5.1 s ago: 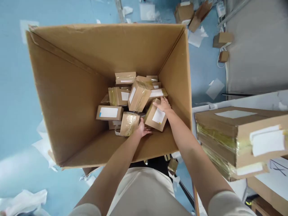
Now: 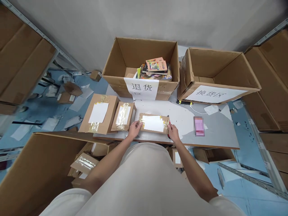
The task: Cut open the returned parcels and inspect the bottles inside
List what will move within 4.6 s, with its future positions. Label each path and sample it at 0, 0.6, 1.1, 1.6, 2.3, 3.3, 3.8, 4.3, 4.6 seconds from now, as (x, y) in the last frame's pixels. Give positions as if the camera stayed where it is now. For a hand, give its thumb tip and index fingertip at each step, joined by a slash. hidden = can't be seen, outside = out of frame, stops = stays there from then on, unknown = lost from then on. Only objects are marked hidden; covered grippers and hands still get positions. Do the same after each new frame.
red and black utility knife: (170, 124) (170, 124) (170, 124) (170, 124) hidden (178, 118) (153, 118) (153, 118) (168, 120)
left hand: (141, 123)/(140, 122) (138, 128)/(140, 122) (140, 124)/(140, 123) (137, 129)/(138, 124) (140, 124)/(139, 121) (149, 131)/(151, 125) (147, 130)/(151, 125) (145, 129)/(151, 124) (144, 129)/(151, 124)
right hand: (168, 125)/(167, 124) (167, 131)/(166, 124) (166, 125)/(165, 126) (169, 128)/(166, 125) (168, 124)/(167, 127) (173, 124)/(175, 116) (158, 120)/(147, 117) (159, 120)/(149, 117) (175, 121)/(164, 119)

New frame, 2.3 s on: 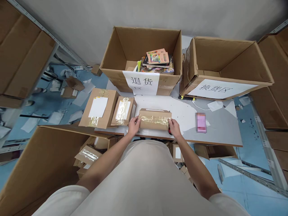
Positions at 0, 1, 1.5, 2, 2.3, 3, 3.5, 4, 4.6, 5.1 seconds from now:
small taped cardboard parcel: (155, 120) (154, 116) (153, 115) (154, 115) (154, 115) (155, 114) stops
red and black utility knife: hidden (178, 114) (152, 114) (152, 113) (167, 115) (179, 122) (176, 127) (177, 127) (177, 133) (167, 119)
left hand: (140, 119)/(139, 117) (148, 126)/(151, 120) (147, 125)/(151, 120) (144, 124)/(151, 119) (144, 124)/(151, 119) (153, 124)/(151, 108) (153, 123)/(151, 107) (153, 123)/(151, 107) (154, 123)/(151, 107) (152, 123)/(149, 114)
right hand: (169, 120)/(167, 123) (173, 120)/(176, 111) (158, 115)/(147, 112) (159, 115)/(149, 112) (176, 117)/(164, 114) (180, 125)/(180, 118) (176, 130)/(176, 123) (178, 130)/(178, 123) (178, 137)/(178, 129) (165, 120)/(165, 118)

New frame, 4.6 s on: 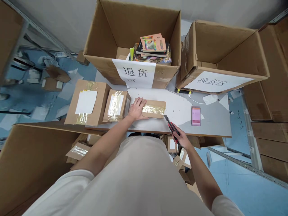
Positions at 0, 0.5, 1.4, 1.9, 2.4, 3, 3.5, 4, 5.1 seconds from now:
red and black utility knife: (172, 128) (163, 114) (176, 112) (174, 121) (174, 122) (174, 118) (174, 128) (176, 116) hidden
left hand: (149, 119)/(146, 101) (147, 119)/(144, 110) (146, 111)/(136, 108) (152, 119)/(149, 102) (153, 119)/(149, 101) (153, 119)/(149, 101) (152, 120)/(149, 101) (148, 118)/(137, 102) (139, 123)/(138, 119)
right hand: (174, 133)/(174, 124) (161, 116)/(161, 113) (174, 114)/(174, 113) (174, 123)/(173, 118) (175, 124)/(173, 120) (175, 120)/(172, 117) (175, 130)/(172, 125) (174, 119)/(173, 119) unknown

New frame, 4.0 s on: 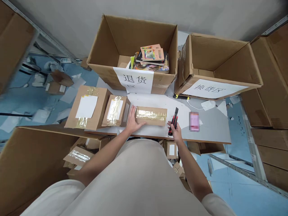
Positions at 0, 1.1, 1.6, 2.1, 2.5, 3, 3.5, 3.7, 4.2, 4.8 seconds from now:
red and black utility knife: (174, 121) hidden (171, 114) (150, 115) (155, 118) (186, 124) (176, 127) stops
left hand: (146, 123)/(136, 108) (138, 128)/(137, 123) (143, 122)/(142, 116) (144, 125)/(148, 121) (144, 124)/(148, 121) (147, 124)/(149, 121) (154, 126)/(153, 108) stops

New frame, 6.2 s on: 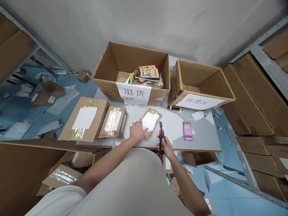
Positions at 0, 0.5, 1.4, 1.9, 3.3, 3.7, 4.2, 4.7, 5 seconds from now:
small taped cardboard parcel: (150, 122) (148, 126) (149, 130) (149, 130) (149, 131) (149, 131) stops
red and black utility knife: (161, 137) (159, 139) (168, 141) (170, 147) (170, 140) (168, 143) (171, 147) (172, 152) (180, 143)
left hand: (147, 129)/(142, 120) (143, 126)/(141, 115) (148, 139)/(149, 120) stops
right hand: (163, 138)/(161, 138) (160, 140)/(159, 141) (168, 142)/(168, 143) (168, 145)/(169, 149) (170, 141)/(172, 146) (168, 144)/(170, 148) (171, 148)/(172, 152) (171, 153)/(171, 154) (179, 145)/(178, 147)

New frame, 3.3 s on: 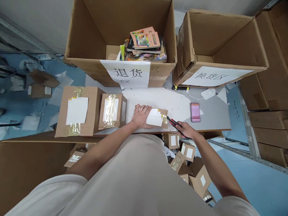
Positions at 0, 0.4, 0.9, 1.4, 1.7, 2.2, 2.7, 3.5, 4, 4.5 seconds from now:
small taped cardboard parcel: (152, 118) (153, 117) (153, 117) (153, 117) (153, 115) (151, 113) (150, 115) (150, 112) (151, 112) (153, 115)
red and black utility knife: (177, 126) (175, 129) (178, 133) (179, 138) (188, 129) (173, 114) (169, 122) stops
left hand: (152, 127)/(153, 107) (153, 127)/(152, 107) (152, 127)/(152, 108) (152, 127)/(152, 108) (154, 126)/(151, 106) (148, 125)/(153, 120) (147, 124)/(152, 121) (148, 124)/(152, 122) (139, 125)/(141, 108) (138, 123)/(139, 108)
right hand: (177, 127)/(179, 130) (174, 129)/(177, 133) (178, 134)/(179, 136) (179, 138)/(178, 138) (187, 129)/(186, 131) (174, 116)/(178, 111) (153, 114)/(151, 105) (154, 97)/(155, 97) (155, 122)/(153, 113) (161, 126)/(159, 120)

